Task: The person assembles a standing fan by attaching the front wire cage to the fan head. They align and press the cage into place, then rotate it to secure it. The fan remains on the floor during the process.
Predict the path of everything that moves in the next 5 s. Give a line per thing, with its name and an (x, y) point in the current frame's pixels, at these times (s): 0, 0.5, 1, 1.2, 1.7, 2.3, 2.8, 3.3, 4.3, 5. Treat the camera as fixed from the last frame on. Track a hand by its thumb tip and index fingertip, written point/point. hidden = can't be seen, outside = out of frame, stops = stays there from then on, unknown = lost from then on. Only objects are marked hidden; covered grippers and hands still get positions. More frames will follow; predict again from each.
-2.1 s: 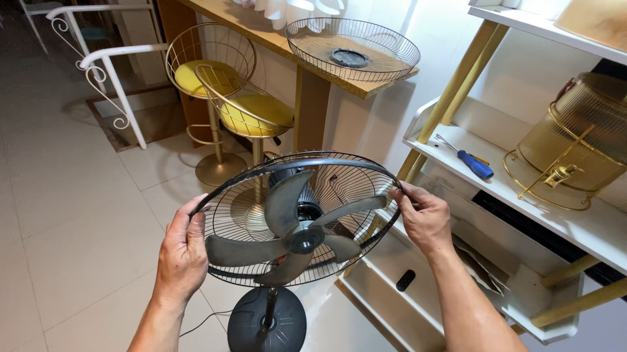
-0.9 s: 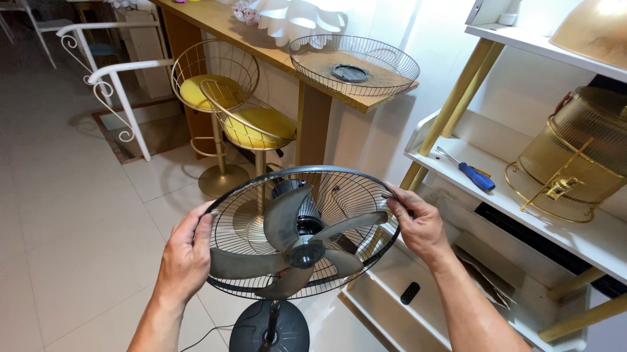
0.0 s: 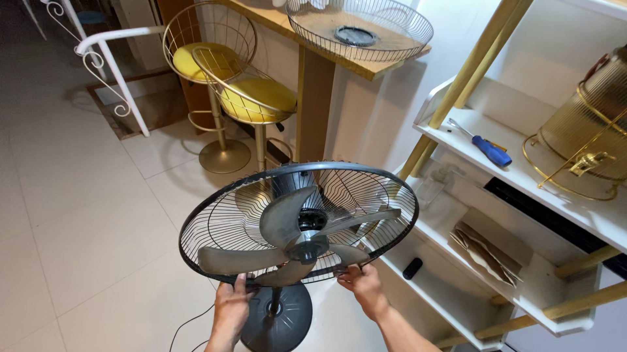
black plastic fan guard ring: (299, 225) (297, 221) (295, 230) (298, 229) (296, 226) (293, 233) (312, 209) (294, 221) (295, 210) (289, 210)
left hand: (242, 273)/(249, 279) (238, 271)/(244, 271) (240, 269)/(251, 279) (240, 271)/(250, 279) (239, 270)/(258, 277) (269, 280)/(273, 277) (278, 281)/(279, 279) (271, 292)/(277, 287) (258, 292)/(257, 283) (259, 291)/(261, 284)
right hand: (352, 265)/(344, 266) (342, 271)/(336, 272) (331, 273)/(333, 276) (328, 281)/(330, 282) (324, 275)/(334, 286) (325, 278)/(322, 289) (312, 288)/(311, 290) (319, 285)/(318, 283) (336, 280)/(333, 276) (346, 273)/(341, 270)

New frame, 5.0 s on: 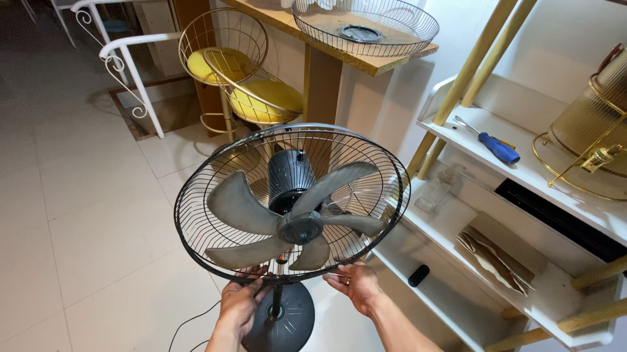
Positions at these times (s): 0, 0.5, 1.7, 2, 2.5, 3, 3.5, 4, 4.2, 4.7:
black plastic fan guard ring: (291, 202) (292, 204) (296, 210) (297, 216) (297, 220) (297, 221) (295, 218) (294, 219) (292, 215) (288, 212)
black standing fan with grey blades: (300, 227) (300, 227) (301, 230) (301, 235) (301, 241) (303, 241) (301, 240) (302, 240) (303, 236) (304, 231)
left hand: (258, 280)/(261, 275) (260, 279)/(260, 266) (193, 240)/(194, 227) (190, 225)/(194, 214) (186, 223)/(194, 212) (188, 220)/(196, 211) (189, 219)/(198, 205) stops
right hand: (345, 266)/(340, 264) (345, 269)/(340, 260) (398, 210)/(398, 216) (400, 203)/(395, 200) (408, 213)/(405, 205) (407, 217)/(393, 209) (411, 229)/(403, 218) (384, 253)/(379, 236) (372, 268)/(367, 247) (351, 267)/(355, 258)

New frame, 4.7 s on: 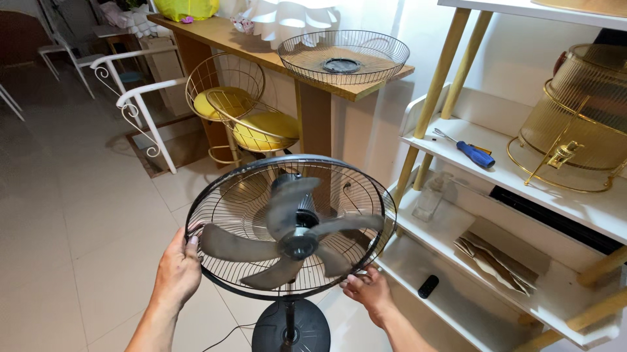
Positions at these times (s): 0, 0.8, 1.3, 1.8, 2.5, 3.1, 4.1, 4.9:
black plastic fan guard ring: (285, 227) (292, 230) (289, 222) (290, 227) (285, 237) stops
black standing fan with grey blades: (299, 242) (294, 252) (293, 243) (298, 242) (296, 251) (298, 251) (289, 252) (291, 257)
left hand: (194, 237)/(200, 225) (191, 235)/(200, 224) (193, 234)/(204, 221) (193, 233)/(202, 219) (190, 236)/(195, 224) (192, 234)/(196, 219) (237, 175)/(243, 163) (269, 179)/(259, 179)
right hand: (351, 277)/(354, 268) (351, 288)/(349, 278) (349, 284)/(353, 273) (371, 265)/(371, 254) (388, 222)/(380, 207) (388, 217)/(388, 212) (377, 202)/(378, 195) (377, 208)/(382, 207)

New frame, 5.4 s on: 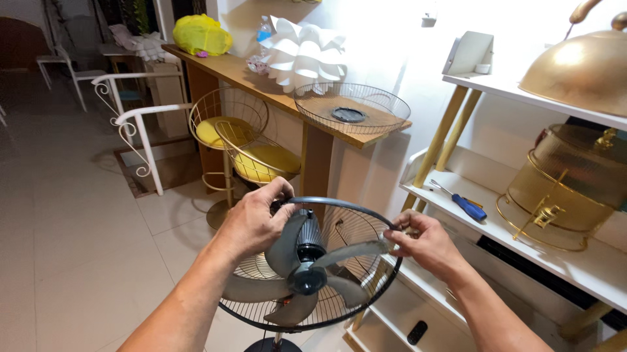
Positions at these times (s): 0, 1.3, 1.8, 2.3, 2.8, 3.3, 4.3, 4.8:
left hand: (295, 205)/(289, 202) (254, 221)/(262, 203) (210, 286)/(206, 279) (223, 298)/(219, 294) (232, 300)/(231, 299) (235, 305)/(236, 300) (250, 314)/(253, 310) (228, 288)/(229, 280)

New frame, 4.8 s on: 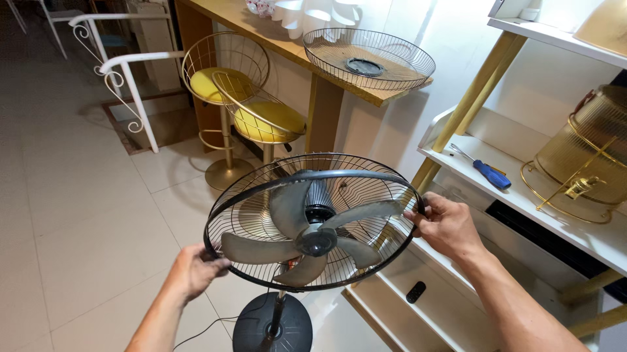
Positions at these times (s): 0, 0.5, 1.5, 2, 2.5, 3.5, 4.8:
black plastic fan guard ring: (313, 230) (318, 227) (313, 224) (312, 227) (308, 233) (311, 236) (300, 213)
black standing fan with grey blades: (316, 241) (316, 241) (316, 241) (316, 241) (319, 248) (323, 258) (313, 244)
left hand: (229, 259)/(230, 250) (217, 203)/(219, 188) (294, 155)/(288, 151) (296, 150)/(285, 150) (295, 151)/(286, 152) (240, 203)/(250, 171) (241, 260)/(252, 264)
right hand: (407, 215)/(415, 215) (408, 215)/(412, 211) (407, 199)/(410, 213) (386, 176)/(392, 160) (384, 165)/(383, 157) (405, 190)/(401, 167) (359, 255)/(351, 260)

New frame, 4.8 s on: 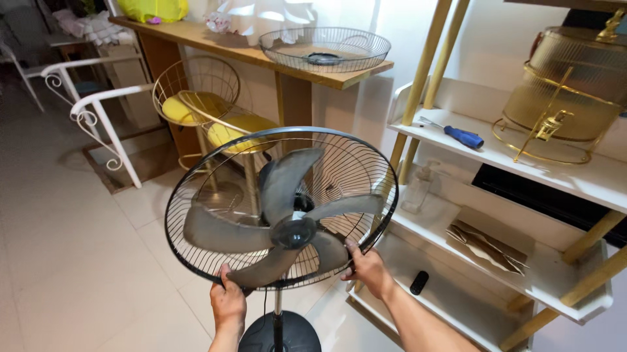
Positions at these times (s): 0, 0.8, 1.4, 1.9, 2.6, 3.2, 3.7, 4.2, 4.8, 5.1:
black plastic fan guard ring: (282, 208) (278, 225) (277, 205) (274, 218) (277, 219) (285, 225) (284, 228) (285, 231) (286, 228) (281, 231)
left hand: (225, 267)/(238, 271) (261, 289)/(262, 285) (263, 288)/(269, 294) (269, 299)/(266, 296) (272, 299)/(267, 295) (244, 298)/(238, 290) (179, 259)/(180, 248) (183, 227)/(177, 229) (181, 219)/(171, 226) (184, 207)/(175, 203)
right hand: (350, 244)/(344, 251) (337, 269)/(333, 268) (316, 276)/(314, 280) (329, 278)/(329, 273) (370, 255)/(365, 252) (387, 214)/(388, 206) (387, 194)/(386, 187) (391, 194)/(388, 189) (388, 192)/(395, 190) (390, 188)/(390, 176)

